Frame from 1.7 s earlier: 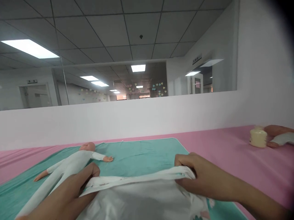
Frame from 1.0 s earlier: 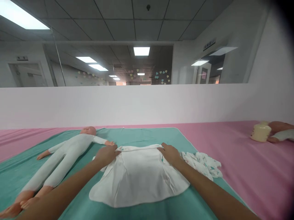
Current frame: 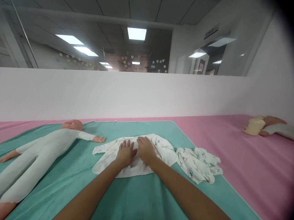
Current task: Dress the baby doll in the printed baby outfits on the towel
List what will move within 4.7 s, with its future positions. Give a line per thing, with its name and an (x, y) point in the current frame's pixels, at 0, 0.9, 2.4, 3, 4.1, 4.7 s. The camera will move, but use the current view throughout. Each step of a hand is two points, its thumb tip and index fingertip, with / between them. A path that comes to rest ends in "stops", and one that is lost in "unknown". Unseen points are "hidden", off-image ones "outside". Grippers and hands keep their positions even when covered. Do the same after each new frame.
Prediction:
left hand: (135, 149)/(134, 143) (124, 145)/(126, 136) (136, 142)/(136, 139) (136, 140)/(137, 136) (136, 141)/(135, 136) (137, 150)/(136, 144)
right hand: (141, 145)/(138, 141) (148, 141)/(152, 132) (138, 142)/(142, 136) (138, 140)/(142, 135) (139, 140)/(143, 135) (139, 149)/(143, 142)

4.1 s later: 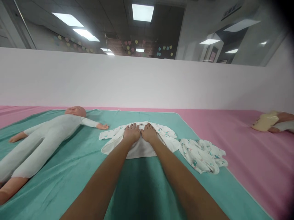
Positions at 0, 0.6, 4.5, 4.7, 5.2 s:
white printed baby shirt: (141, 141) (141, 140) (125, 146) (125, 146) (130, 142)
baby doll with white cloth body: (54, 130) (54, 130) (144, 134) (143, 135) (159, 133)
left hand: (140, 130)/(139, 126) (140, 139)/(139, 133) (136, 131)/(132, 128) (130, 133)/(133, 136) (123, 136)/(124, 130)
right hand: (142, 129)/(146, 124) (142, 138)/(146, 131) (153, 128)/(147, 129) (153, 130)/(149, 129) (170, 129)/(167, 128)

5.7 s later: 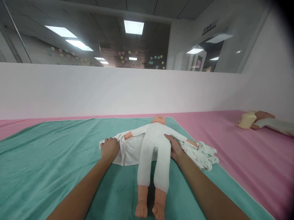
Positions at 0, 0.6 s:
white printed baby shirt: (130, 150) (116, 141)
baby doll with white cloth body: (155, 140) (138, 143)
left hand: (117, 141)/(117, 144) (126, 135)/(129, 137)
right hand: (164, 135)/(162, 133) (145, 138)/(144, 136)

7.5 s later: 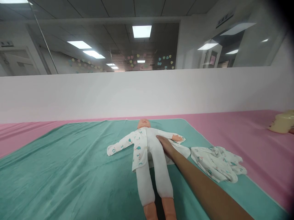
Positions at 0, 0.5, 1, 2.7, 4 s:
white printed baby shirt: (140, 147) (140, 147) (140, 147) (156, 149) (151, 145)
baby doll with white cloth body: (150, 145) (151, 143) (153, 140) (141, 138) (145, 146)

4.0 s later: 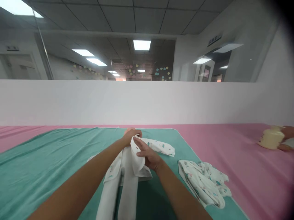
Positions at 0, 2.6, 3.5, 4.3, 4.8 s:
white printed baby shirt: (137, 158) (125, 166) (119, 169) stops
baby doll with white cloth body: (127, 160) (121, 178) (119, 182) stops
white printed baby pants: (204, 182) (204, 182) hidden (174, 179) (145, 216)
left hand: (137, 135)/(137, 137) (112, 160)/(111, 169) (109, 166)/(108, 176) (115, 184)/(121, 177) (131, 216)/(130, 181)
right hand: (138, 154)/(135, 139) (157, 162)/(158, 164) unknown

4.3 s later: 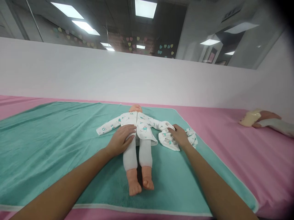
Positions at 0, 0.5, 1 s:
white printed baby pants: (175, 138) (158, 151) (157, 152)
left hand: (133, 136)/(137, 132) (149, 151)/(148, 131) (142, 143)/(141, 142)
right hand: (169, 128)/(170, 130) (151, 136)/(151, 140) (148, 145)/(147, 141)

